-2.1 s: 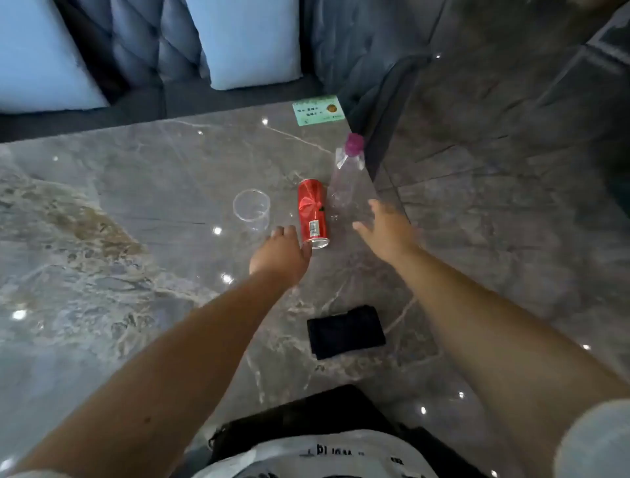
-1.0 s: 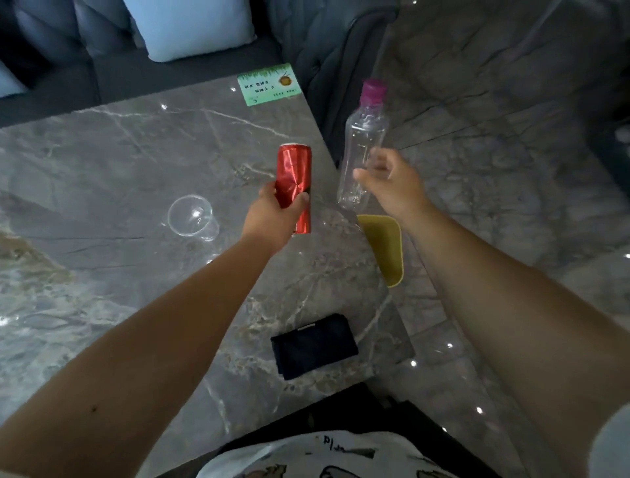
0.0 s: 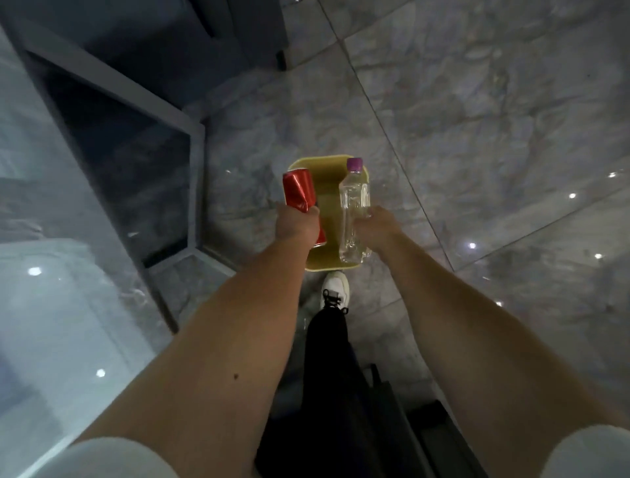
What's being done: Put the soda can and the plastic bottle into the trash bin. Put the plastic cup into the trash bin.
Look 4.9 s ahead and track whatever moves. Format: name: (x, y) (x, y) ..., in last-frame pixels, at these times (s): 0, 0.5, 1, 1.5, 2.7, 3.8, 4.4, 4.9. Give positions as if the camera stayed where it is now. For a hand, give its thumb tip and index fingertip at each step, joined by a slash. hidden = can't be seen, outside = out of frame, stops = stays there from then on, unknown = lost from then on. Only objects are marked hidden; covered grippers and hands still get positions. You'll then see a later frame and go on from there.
red soda can: (302, 199) (300, 209) (310, 210) stops
clear plastic bottle with purple cap: (353, 210) (345, 216) (333, 219) stops
clear plastic cup: outside outside outside outside outside (323, 223) hidden hidden
left hand: (315, 205)/(301, 207) (311, 213)/(296, 215) (316, 227)/(304, 236) (122, 396)/(92, 313) outside (60, 367)/(51, 308) (66, 362)/(49, 307) (37, 395)/(33, 323)
right hand: (355, 222)/(356, 219) (352, 222)/(355, 224) (374, 252)/(381, 242) (245, 347)/(266, 269) outside (297, 228)/(333, 215) (299, 239)/(335, 233) (212, 313)/(243, 257)

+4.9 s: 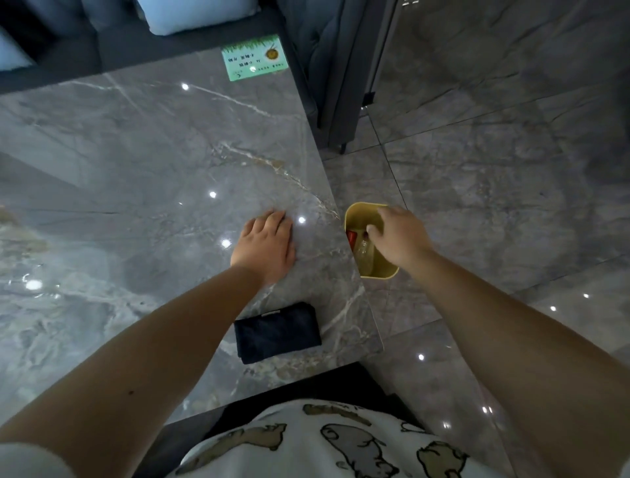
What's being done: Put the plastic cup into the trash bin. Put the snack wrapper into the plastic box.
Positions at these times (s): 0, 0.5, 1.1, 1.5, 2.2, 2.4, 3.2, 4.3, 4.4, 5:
left hand: (293, 242)/(286, 218) (212, 286)/(189, 257) outside outside outside outside outside outside outside outside
right hand: (369, 223)/(379, 208) (265, 261)/(270, 212) (66, 338)/(65, 281) outside outside outside outside outside outside outside

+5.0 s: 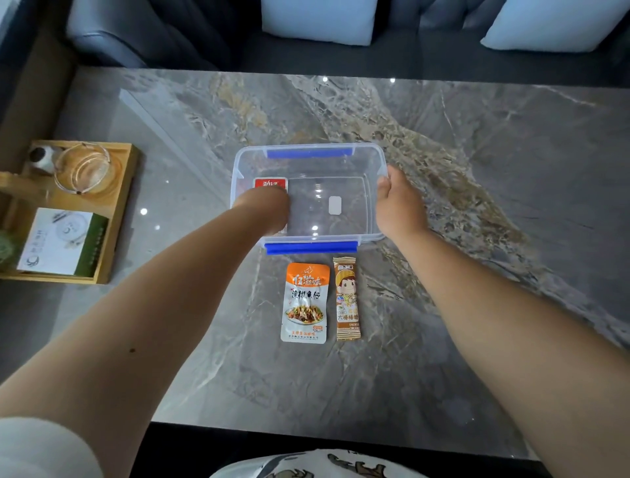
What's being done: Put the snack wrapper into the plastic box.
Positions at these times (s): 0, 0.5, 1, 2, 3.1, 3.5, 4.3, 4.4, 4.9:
red and white snack packet: (272, 186) (271, 203) stops
orange and white snack packet: (305, 303) (305, 303) (308, 302) (305, 201) (302, 193) stops
narrow brown cartoon snack bar: (346, 299) (346, 299) (346, 299) (346, 299) (346, 296) (340, 299) (321, 218) (329, 196) (338, 204)
left hand: (276, 214)/(276, 210) (288, 275)/(276, 269) (307, 296)/(286, 283) (299, 195)/(292, 196) (348, 295)/(328, 294) (335, 293)/(330, 297) (323, 211)/(310, 214) (333, 188)/(319, 185) (344, 203)/(330, 193)
right hand: (387, 175)/(383, 171) (387, 176)/(385, 173) (388, 175)/(387, 174) (386, 177)/(377, 192) (385, 176)/(380, 192) stops

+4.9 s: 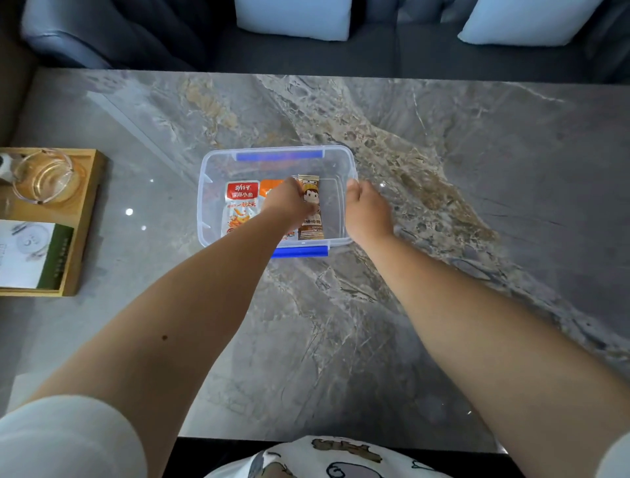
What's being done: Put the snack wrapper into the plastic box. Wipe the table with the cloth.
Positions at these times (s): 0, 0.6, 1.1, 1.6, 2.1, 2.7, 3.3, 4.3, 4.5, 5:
left hand: (315, 206)/(302, 196) (311, 198)/(299, 189) (306, 197)/(303, 188) (302, 192)/(298, 192) (263, 215)/(256, 211) (327, 330)/(320, 285) (483, 370)/(476, 322) outside outside (560, 407)/(534, 371)
right hand: (354, 179)/(351, 197) (355, 179)/(353, 198) (357, 179)/(354, 195) (355, 178)/(354, 193) (347, 181)/(343, 202) (374, 338)/(394, 285) (553, 396)/(581, 349) outside outside outside

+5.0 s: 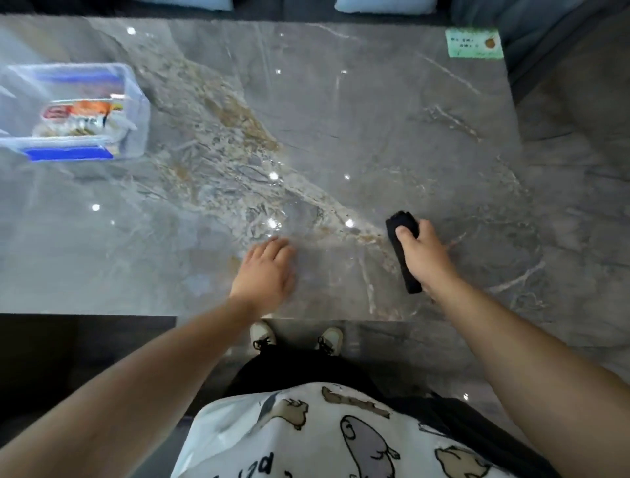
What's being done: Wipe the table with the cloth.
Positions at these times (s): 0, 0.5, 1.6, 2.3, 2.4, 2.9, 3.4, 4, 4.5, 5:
dark folded cloth: (405, 250) (222, 144) (167, 220) (156, 253) (179, 230) (231, 90) (209, 189) (199, 285) (255, 181) (277, 100)
left hand: (293, 271)/(290, 250) (111, 224)/(105, 217) (108, 220)/(95, 204) (106, 221)/(95, 204) (107, 220)/(95, 203) (149, 211)/(139, 193) (149, 211)/(139, 192) (148, 210)/(138, 191) (181, 198)/(174, 179) (196, 199)/(187, 181)
right hand: (399, 226)/(404, 229) (221, 139)/(234, 136) (167, 239)/(163, 214) (163, 253)/(168, 248) (186, 200)/(188, 207) (234, 93)/(242, 77) (208, 208)/(207, 183) (194, 302)/(191, 277) (261, 157)/(259, 165) (275, 104)/(278, 85)

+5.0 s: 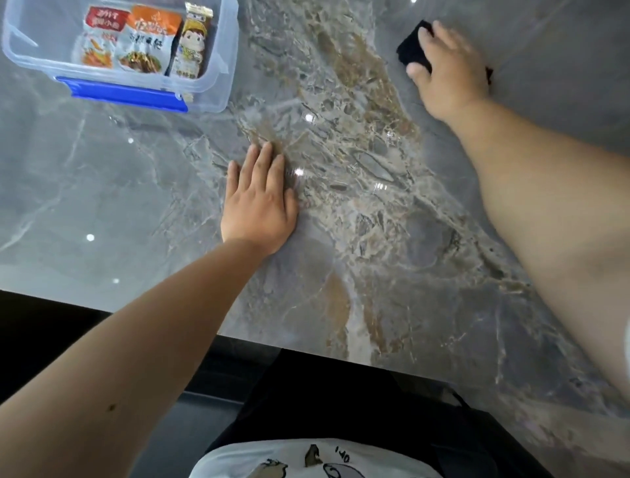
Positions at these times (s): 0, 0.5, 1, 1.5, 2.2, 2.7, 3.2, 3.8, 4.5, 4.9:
dark folded cloth: (428, 54) (366, 233) (350, 308) (557, 132) (467, 151) (399, 310) (567, 214) (564, 139) (427, 318) (550, 308)
left hand: (288, 188)/(276, 157) (287, 188)/(275, 155) (289, 187)/(276, 152) (352, 182)/(340, 146) (351, 183)/(339, 148) (353, 183)/(341, 147) (408, 200)/(399, 164) (405, 201)/(397, 166) (405, 203)/(397, 165) (260, 209)/(244, 174)
right hand: (417, 59)/(428, 27) (356, 255)/(353, 223) (338, 325)/(334, 296) (598, 92)/(568, 95) (452, 169)/(458, 135) (384, 327)/(384, 294) (592, 194)/(581, 184) (549, 156)/(563, 123) (417, 333)/(419, 304) (556, 316)/(572, 290)

